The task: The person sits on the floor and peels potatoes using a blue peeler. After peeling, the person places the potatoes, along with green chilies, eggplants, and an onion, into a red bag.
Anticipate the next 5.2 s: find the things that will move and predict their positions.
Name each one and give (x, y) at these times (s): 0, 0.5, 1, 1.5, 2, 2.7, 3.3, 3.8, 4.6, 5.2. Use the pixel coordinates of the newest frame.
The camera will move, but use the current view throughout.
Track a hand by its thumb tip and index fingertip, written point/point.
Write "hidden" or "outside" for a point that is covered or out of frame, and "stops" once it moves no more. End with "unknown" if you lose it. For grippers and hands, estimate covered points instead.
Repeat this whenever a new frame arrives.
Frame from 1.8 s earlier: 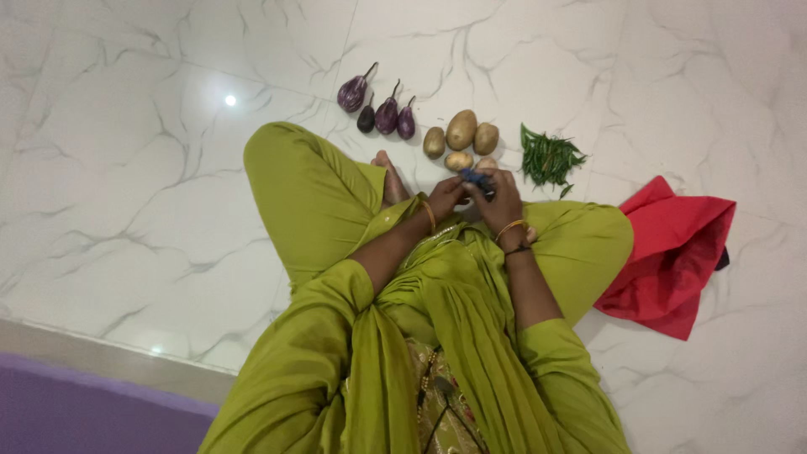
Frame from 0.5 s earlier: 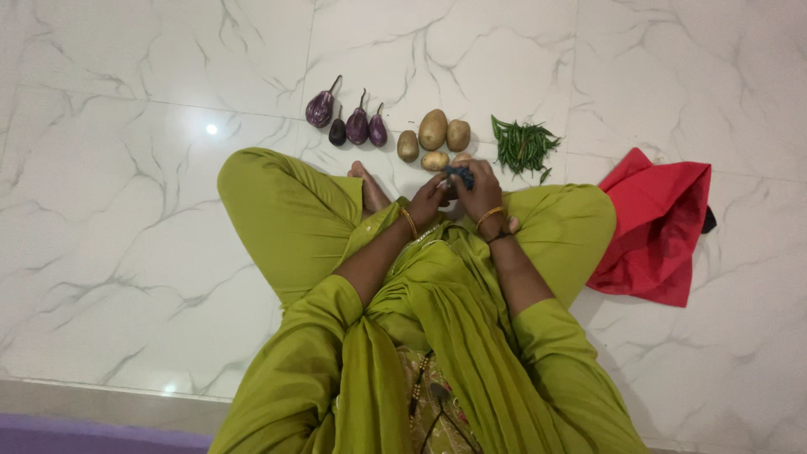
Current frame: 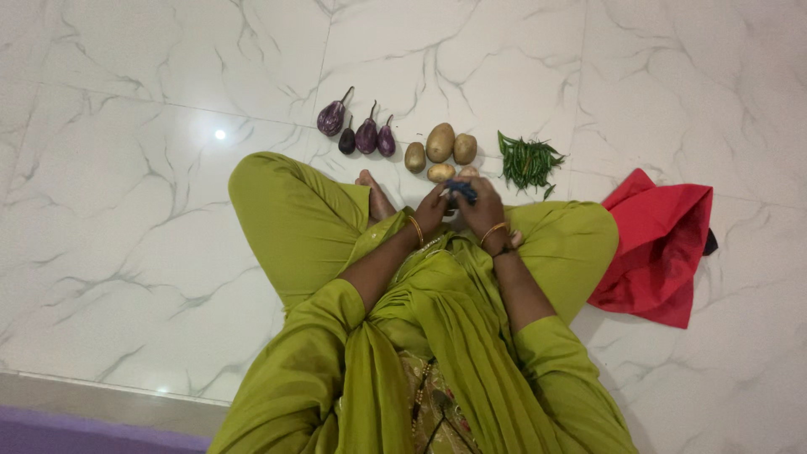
left hand: (449, 194)/(453, 179) (449, 195)/(455, 179) (450, 196)/(456, 181) (451, 198)/(458, 183) (452, 202)/(459, 187) (451, 200)/(458, 188) (458, 200)/(465, 192) (449, 197)/(454, 190) (457, 207)/(462, 197) (450, 196)/(461, 193)

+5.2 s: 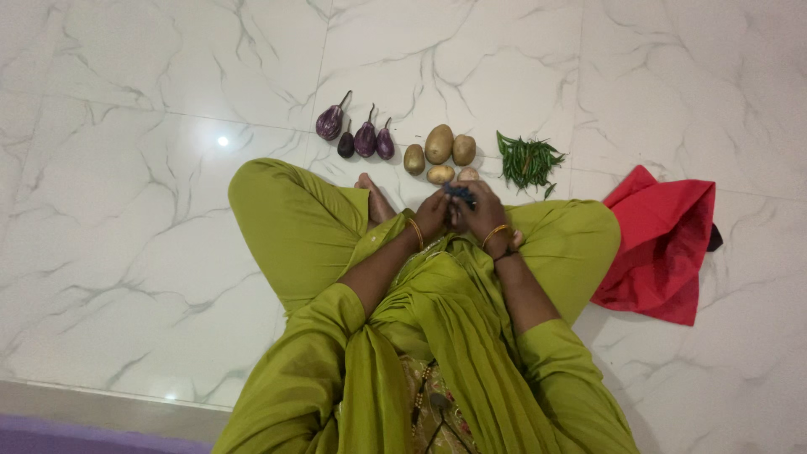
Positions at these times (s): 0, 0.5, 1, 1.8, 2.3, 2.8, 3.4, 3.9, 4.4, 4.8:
small blue cloth: (459, 193) (459, 197) (459, 195) (474, 185) (471, 196) (533, 164) (663, 209) (613, 288) (633, 279) (651, 271)
left hand: (448, 197)/(460, 193) (446, 197)/(454, 194) (440, 193)/(452, 194) (454, 202)/(462, 199) (454, 200)/(456, 211) (453, 208)/(458, 214) (451, 208)/(456, 213) (447, 209)/(452, 214) stops
right hand: (455, 200)/(455, 185) (454, 202)/(456, 187) (457, 200)/(457, 185) (476, 184)/(479, 164) (454, 193)/(460, 188) (519, 160)/(530, 163) (651, 190)/(664, 185) (603, 281)/(625, 266) (633, 237)/(647, 234) (639, 256)/(656, 251)

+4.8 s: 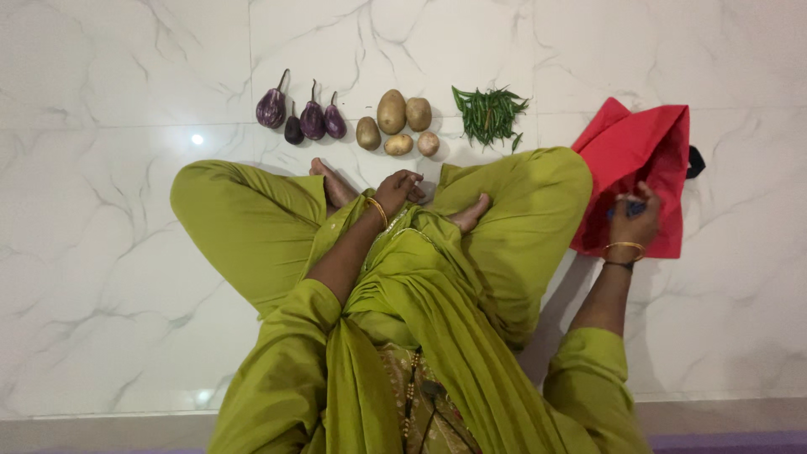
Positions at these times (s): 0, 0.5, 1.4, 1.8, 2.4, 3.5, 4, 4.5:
small blue cloth: (632, 208) (426, 164) (426, 169) (420, 172) (428, 166) (439, 158) stops
left hand: (414, 177)/(421, 181) (408, 165)/(422, 174) (418, 173)/(418, 148) (410, 163)/(417, 155) (417, 164)/(425, 153) (424, 170)/(427, 156) stops
right hand: (619, 195)/(635, 187) (421, 165)/(423, 155) (419, 168)/(420, 155) (412, 177)/(412, 160) (421, 166)/(427, 157) (428, 157)/(436, 149) (422, 162)/(427, 151) (423, 163)/(432, 154)

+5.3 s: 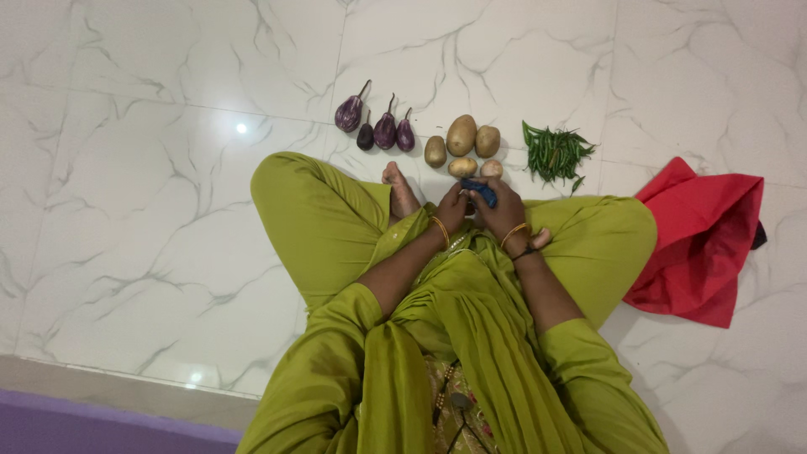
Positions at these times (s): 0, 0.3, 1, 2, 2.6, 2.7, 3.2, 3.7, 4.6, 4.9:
small blue cloth: (482, 192) (493, 179) (488, 183) (480, 184) (490, 180) (485, 182) (488, 180) (564, 140) hidden hidden
red cloth bag: (697, 242) (697, 242) (697, 242) (697, 242) (697, 242) (697, 242) (697, 242) (697, 242) (697, 242) (716, 241)
left hand: (468, 190)/(472, 181) (471, 193)/(479, 186) (470, 195)/(474, 184) (466, 188)/(470, 182) (471, 196)/(474, 169) (473, 199)/(477, 170) (475, 193)/(463, 163) (473, 201)/(475, 194) (464, 206)/(468, 199) (467, 207)/(469, 201)
right hand: (473, 191)/(480, 181) (485, 180)/(492, 171) (480, 183)/(488, 172) (472, 184)/(479, 173) (481, 179)/(483, 169) (485, 182)/(481, 168) (476, 178)/(480, 176) (549, 142)/(565, 136) (624, 256)/(638, 248) (660, 212)/(683, 209)

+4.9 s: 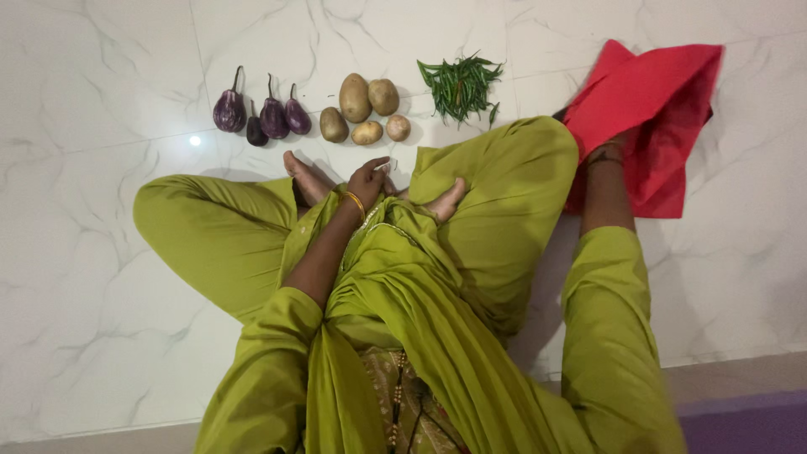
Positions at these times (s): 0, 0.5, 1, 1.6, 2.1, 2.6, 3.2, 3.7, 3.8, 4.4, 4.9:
small blue cloth: hidden hidden hidden hidden hidden hidden (608, 185) (605, 173) (605, 171) (599, 170) (595, 170)
red cloth bag: (643, 124) (660, 134) (654, 140) (656, 138) (655, 140) (643, 131) (640, 136) (638, 134) (637, 133) (629, 132) (626, 131)
right hand: (584, 110)/(607, 99) (647, 142)/(696, 124) (644, 149)/(681, 131) (635, 154)/(658, 136) (624, 123)/(652, 109) (613, 133)/(638, 120) (618, 153)/(637, 147) (603, 162)/(622, 152) (601, 159)/(615, 148) (563, 105)/(579, 103) (613, 140)/(617, 129)

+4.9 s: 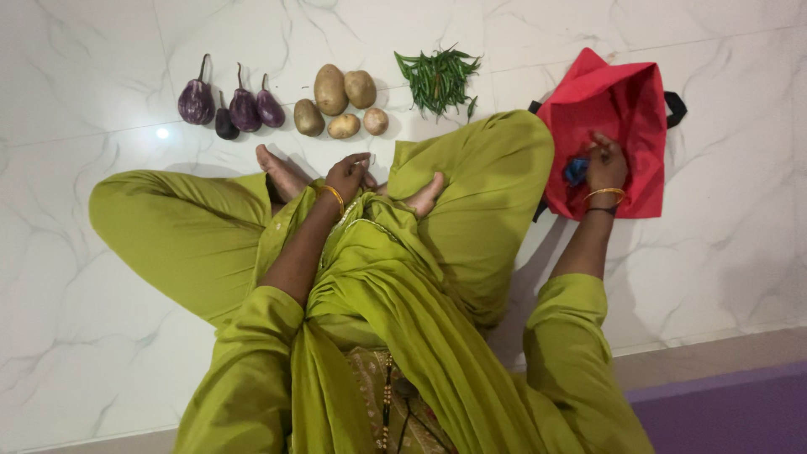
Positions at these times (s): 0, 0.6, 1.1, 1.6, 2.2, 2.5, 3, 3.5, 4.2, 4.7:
small blue cloth: (575, 172) hidden hidden (599, 185) (370, 184) (369, 181) (375, 175) (376, 173) (348, 142) (358, 137)
red cloth bag: (605, 134) (615, 129) (618, 127) (606, 127) (576, 141) stops
green chili: hidden hidden hidden hidden (352, 152) (360, 150) (358, 144) (352, 148) (363, 149) (370, 149)
left hand: (366, 163)/(372, 157) (366, 166)/(372, 160) (366, 166)/(372, 160) (364, 164)/(370, 158) (370, 152)/(378, 157) (364, 148)/(375, 148) (368, 148)/(373, 143) (361, 147)/(364, 137) (357, 148)/(360, 141) (371, 157)/(370, 144)
right hand: (593, 142)/(596, 131) (570, 114)/(574, 110) (570, 98)/(580, 91) (614, 154)/(616, 137) (354, 148)/(343, 138) (349, 156)/(338, 145) (353, 148)/(347, 131) (355, 144)/(350, 126) (355, 148)/(337, 135) (357, 147)/(350, 133)

